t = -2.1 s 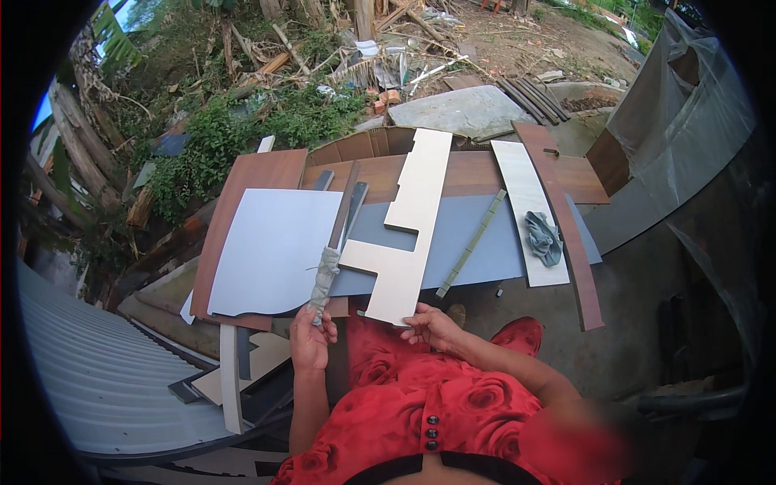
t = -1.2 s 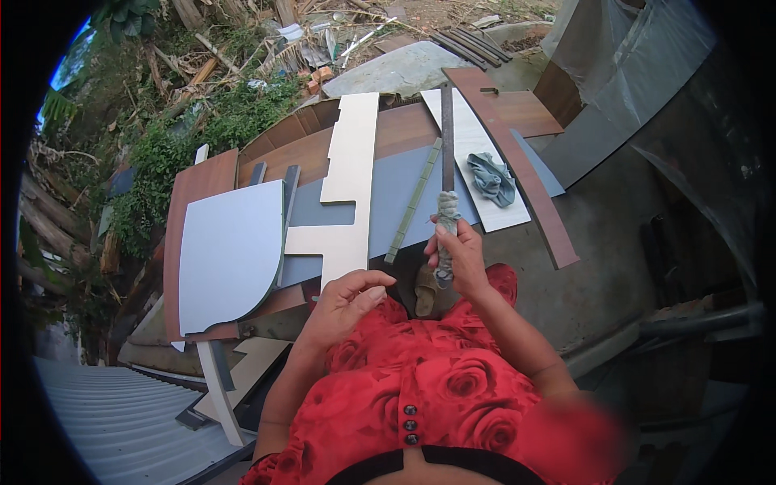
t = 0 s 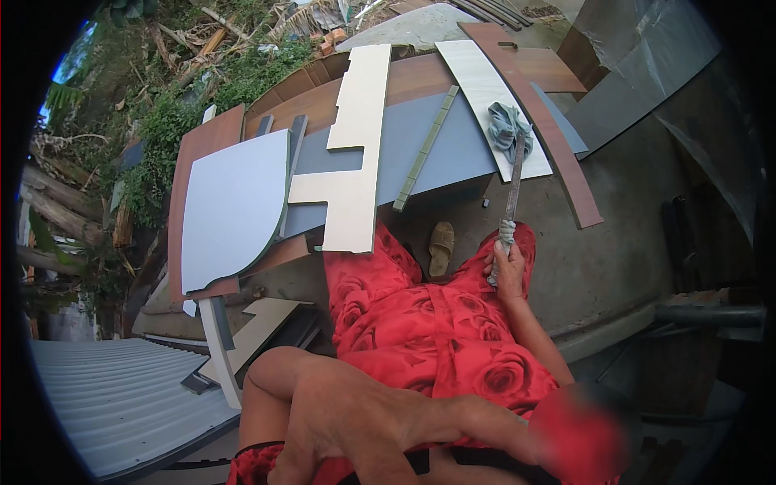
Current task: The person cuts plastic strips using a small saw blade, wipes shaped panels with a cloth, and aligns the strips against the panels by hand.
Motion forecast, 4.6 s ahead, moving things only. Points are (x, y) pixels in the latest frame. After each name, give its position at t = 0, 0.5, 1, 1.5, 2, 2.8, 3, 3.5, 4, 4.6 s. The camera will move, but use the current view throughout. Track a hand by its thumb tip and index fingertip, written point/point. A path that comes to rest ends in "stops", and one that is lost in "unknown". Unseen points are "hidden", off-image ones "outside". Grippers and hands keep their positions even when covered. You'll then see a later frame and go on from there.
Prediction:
saw blade with cloth-wrapped handle: (510, 212) (510, 213) (507, 214) (545, 179) (494, 128) (533, 133) (554, 161) (549, 145) (532, 207) (586, 183)
gray-green segmented strip: (427, 147) (427, 147) (432, 141) (438, 186) (359, 204) (323, 194) (336, 196) (339, 192) (420, 135) (472, 135)
blue-gray cloth: (508, 131) (508, 131) (508, 131) (508, 131) (511, 134) (507, 172) (520, 191) (505, 180) (490, 250) (551, 240)
white wood-grain rectangular panel: (489, 99) (489, 99) (489, 99) (489, 99) (489, 99) (489, 99) (489, 99) (494, 102) (482, 140) (491, 151)
left hand: outside (402, 209)/(389, 194) (400, 197)/(392, 198) (409, 254)/(421, 241) (391, 282)/(395, 258) (394, 282)/(389, 271) (406, 277)/(403, 267) (411, 260)/(410, 254) (467, 211)/(467, 196) (485, 197)/(487, 187)
right hand: (499, 242)/(495, 245) (497, 244)/(492, 244) (495, 246)/(490, 247) (523, 233)/(526, 230) (500, 156)/(503, 130) (500, 180)/(504, 164) (527, 191)/(530, 174) (514, 174)/(519, 162) (498, 245)/(505, 224) (560, 238)/(560, 219)

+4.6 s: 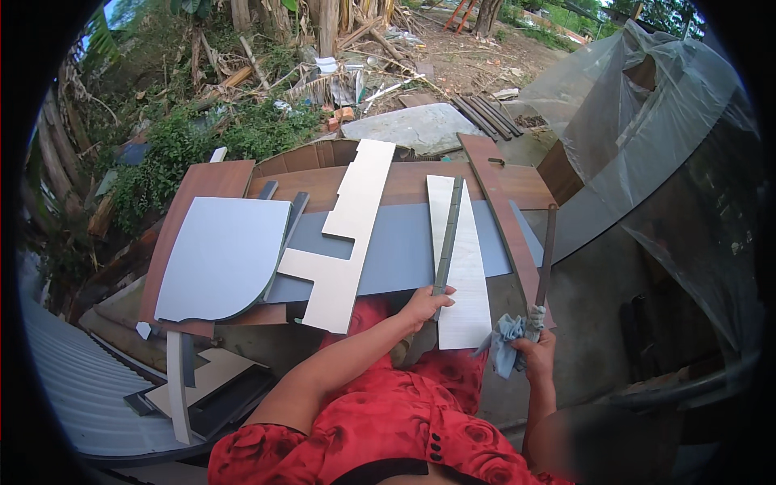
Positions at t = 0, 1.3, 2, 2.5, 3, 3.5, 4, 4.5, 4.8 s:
saw blade with cloth-wrapped handle: (541, 295) (441, 286) (362, 266) (377, 244) (398, 230) (376, 228) (401, 227) (405, 235) (444, 254)
gray-green segmented strip: (447, 246) (400, 226) (305, 228) (327, 209) (306, 204) (285, 225) (290, 271) (307, 285) (347, 284)
blue-gray cloth: (504, 342) (491, 263) stops
white wood-grain rectangular panel: (462, 262) (428, 257) (345, 261) (351, 242) (348, 235) stops
left hand: (451, 302)/(453, 293) (405, 301)/(403, 300) (329, 290)/(328, 290) (334, 270)/(335, 271) (324, 258)/(327, 262) (331, 248)/(346, 245) (294, 269)/(304, 263) (302, 285)/(320, 293) (250, 316)/(267, 322)
right hand: (512, 340)/(514, 324) (424, 340)/(428, 333) (361, 321)/(365, 314) (364, 289)/(368, 281) (375, 274)/(380, 267) (356, 276)/(355, 261) (382, 252)/(383, 253) (391, 259)/(395, 260) (430, 269)/(432, 270)

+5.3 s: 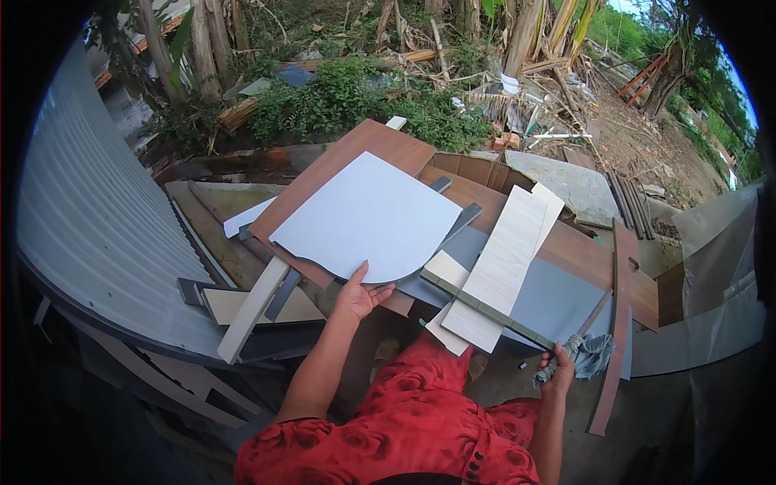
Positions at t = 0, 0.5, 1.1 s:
saw blade with cloth-wrapped handle: (575, 341) (576, 335) (553, 287)
gray-green segmented strip: (489, 312) (487, 311) (472, 295)
curved pale blue-gray panel: (366, 219) (358, 198) (369, 191)
dark gray plastic strip: (453, 230) (453, 230) (440, 241)
left hand: (366, 263)/(377, 269) (360, 232)/(369, 238) (415, 271)/(407, 253)
right hand: (558, 344)/(558, 348) (555, 342)/(557, 345) (530, 299)/(533, 302)

